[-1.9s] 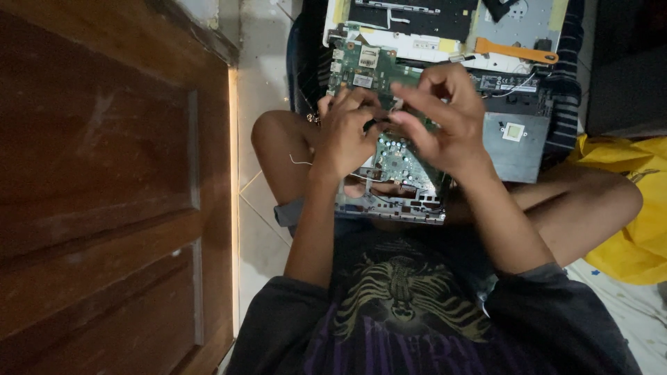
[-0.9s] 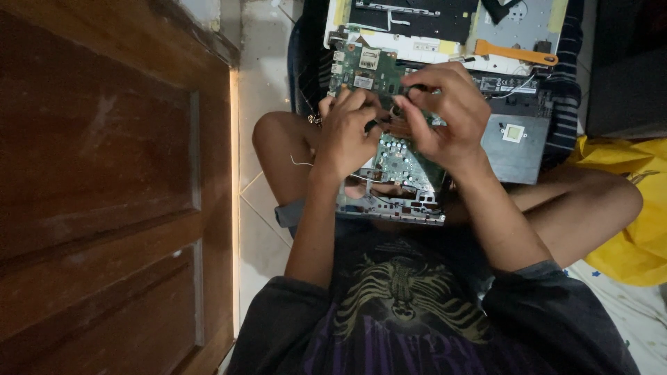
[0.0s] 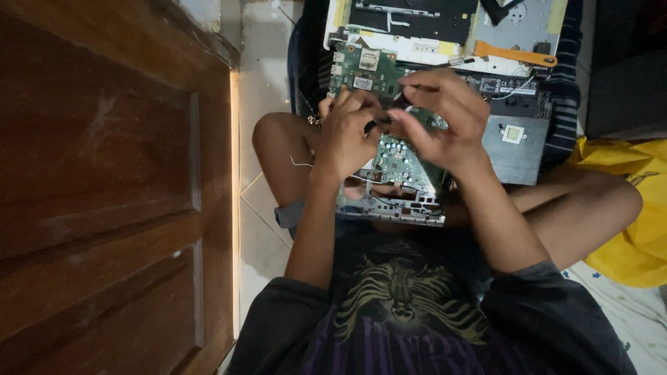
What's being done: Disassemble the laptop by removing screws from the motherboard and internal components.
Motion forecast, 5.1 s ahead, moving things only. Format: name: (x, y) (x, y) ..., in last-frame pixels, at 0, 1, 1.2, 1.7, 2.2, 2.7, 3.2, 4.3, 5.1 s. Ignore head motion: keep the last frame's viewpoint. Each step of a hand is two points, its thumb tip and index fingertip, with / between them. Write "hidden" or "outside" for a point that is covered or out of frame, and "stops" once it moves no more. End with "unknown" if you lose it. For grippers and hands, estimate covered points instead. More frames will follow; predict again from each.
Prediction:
black and white screwdriver: (406, 100) (407, 116) (424, 110) (413, 109) (405, 106) (388, 106) (406, 108) (406, 112) (467, 96)
left hand: (375, 128)/(388, 116) (384, 128)/(386, 122) (385, 130)/(384, 123) (394, 122)/(396, 111) (398, 123)/(383, 110) (392, 124)/(386, 114) (341, 111)/(318, 92) (350, 118)/(340, 103) (352, 117)/(318, 82)
right hand: (390, 108)/(408, 97) (394, 124)/(401, 102) (395, 119)/(409, 104) (386, 128)/(384, 87) (383, 122)/(408, 111) (396, 112)/(384, 92) (402, 120)/(397, 103) (374, 127)/(396, 110) (457, 76)/(477, 82)

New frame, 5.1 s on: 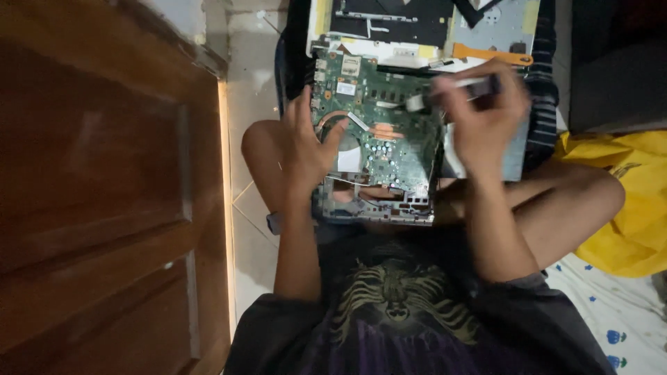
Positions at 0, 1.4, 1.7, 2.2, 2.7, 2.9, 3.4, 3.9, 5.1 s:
black and white screwdriver: (450, 94) (548, 129) (543, 132) (536, 136) (534, 135) (531, 137) (530, 139) (527, 140) (534, 142)
green laptop motherboard: (375, 123) (379, 115) (375, 114) (370, 115) (373, 109) (373, 109) (373, 109) (367, 110) (378, 105)
left hand: (342, 120)/(308, 87) (427, 140)/(415, 100) (422, 181)/(417, 134) (411, 191)/(421, 143) (423, 178)/(415, 159) (421, 172)/(408, 161) (406, 172)/(392, 154) (396, 185)/(372, 121) (388, 172)/(385, 128)
right hand: (439, 75)/(458, 80) (570, 118)/(566, 125) (567, 123)/(562, 126) (555, 129)/(555, 131) (555, 130)/(556, 133) (552, 132)/(554, 134) (554, 133)/(552, 134) (549, 132)/(549, 134) (555, 136)/(556, 138)

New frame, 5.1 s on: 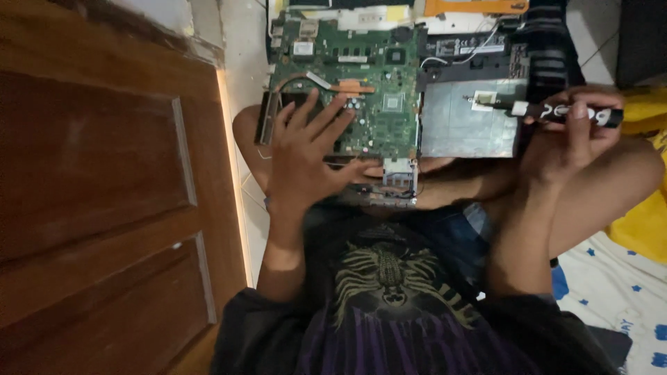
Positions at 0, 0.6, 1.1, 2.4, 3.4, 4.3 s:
green laptop motherboard: (348, 86) (345, 86) (344, 84) (347, 91) (345, 101) (345, 101)
left hand: (368, 157)/(355, 111) (354, 147)/(348, 110) (358, 143)/(344, 108) (373, 161)/(360, 126) (470, 115)/(462, 107) (459, 102)/(459, 95)
right hand: (574, 103)/(578, 105) (574, 107)/(575, 105) (576, 109)/(577, 109) (574, 108)/(575, 107) (557, 114)/(563, 105) (581, 115)/(587, 106)

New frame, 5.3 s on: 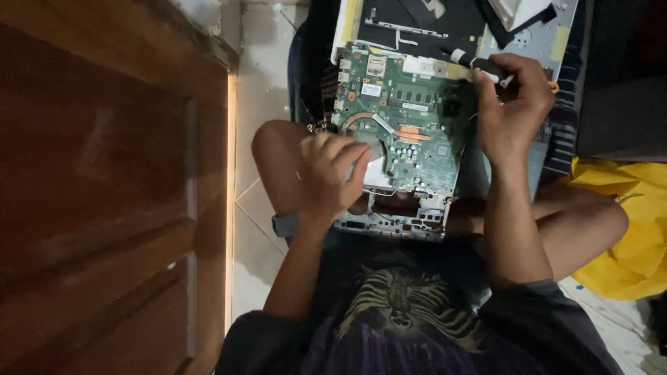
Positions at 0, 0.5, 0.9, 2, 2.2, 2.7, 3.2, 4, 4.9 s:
black and white screwdriver: (486, 68) (482, 70) (489, 65) (517, 61) (517, 61) (514, 62) (510, 64) (549, 165) (531, 182)
left hand: (369, 152)/(365, 146) (361, 162)/(359, 157) (366, 151)/(365, 147) (473, 37)/(466, 34) (471, 37)/(465, 38) (472, 42)/(465, 33) (461, 32)/(453, 43) (420, 53)/(424, 52) (418, 51)/(419, 43)
right hand: (480, 69)/(491, 62) (476, 71)/(488, 64) (492, 69)/(505, 59) (540, 63)/(540, 64) (538, 64)/(539, 63) (535, 65)/(537, 64) (531, 67)/(533, 64) (564, 172)/(575, 168) (534, 188)/(552, 184)

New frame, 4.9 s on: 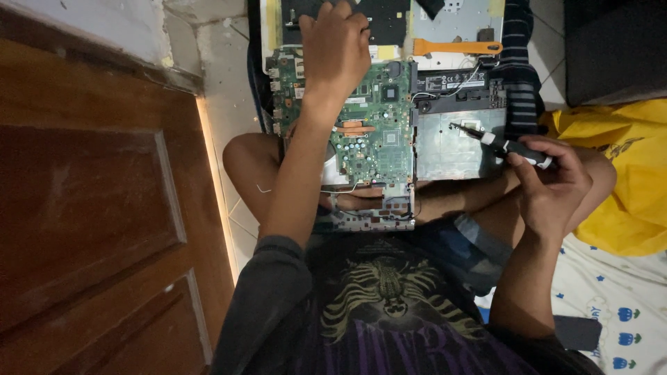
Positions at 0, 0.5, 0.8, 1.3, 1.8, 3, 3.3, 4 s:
black and white screwdriver: (508, 147) (486, 157) (453, 184) (458, 183) (440, 184) (447, 185) (444, 188) (444, 189)
left hand: (366, 31)/(366, 22) (431, 156)/(432, 132) (400, 179)/(415, 170) (345, 167)/(346, 173) (354, 142)/(353, 140) (372, 135)/(370, 135) stops
right hand: (513, 152)/(530, 145) (500, 165)/(511, 154) (468, 186)/(471, 176) (470, 183)/(477, 175) (451, 187)/(461, 178) (459, 189)/(469, 179) (458, 191)/(468, 181) (455, 193)/(466, 183)

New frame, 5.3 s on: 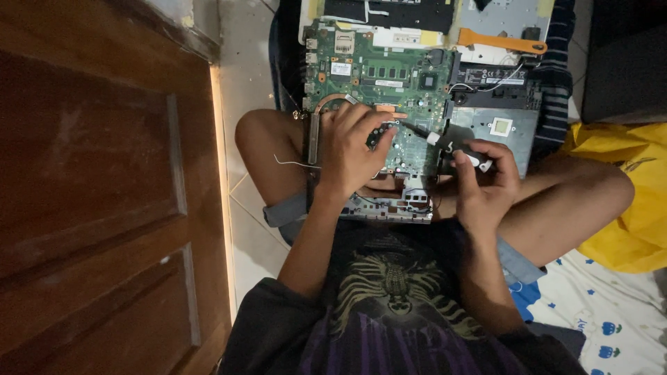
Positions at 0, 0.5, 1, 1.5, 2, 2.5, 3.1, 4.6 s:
black and white screwdriver: (450, 147) (453, 149) (452, 149) (451, 149) (463, 154) (464, 155) (465, 154) (469, 117)
left hand: (393, 130)/(390, 118) (405, 132)/(400, 127) (397, 127)/(393, 128) (399, 129)/(397, 132) (404, 133)/(403, 137) (405, 136)/(403, 137) (406, 133)/(404, 136) (396, 120)/(395, 116)
right hand: (458, 150)/(472, 149) (466, 150)/(477, 146) (461, 151)/(473, 147) (460, 152)/(474, 149) (474, 152)/(487, 151) (479, 152)/(490, 152) (481, 153)/(490, 152) (466, 116)/(510, 88)

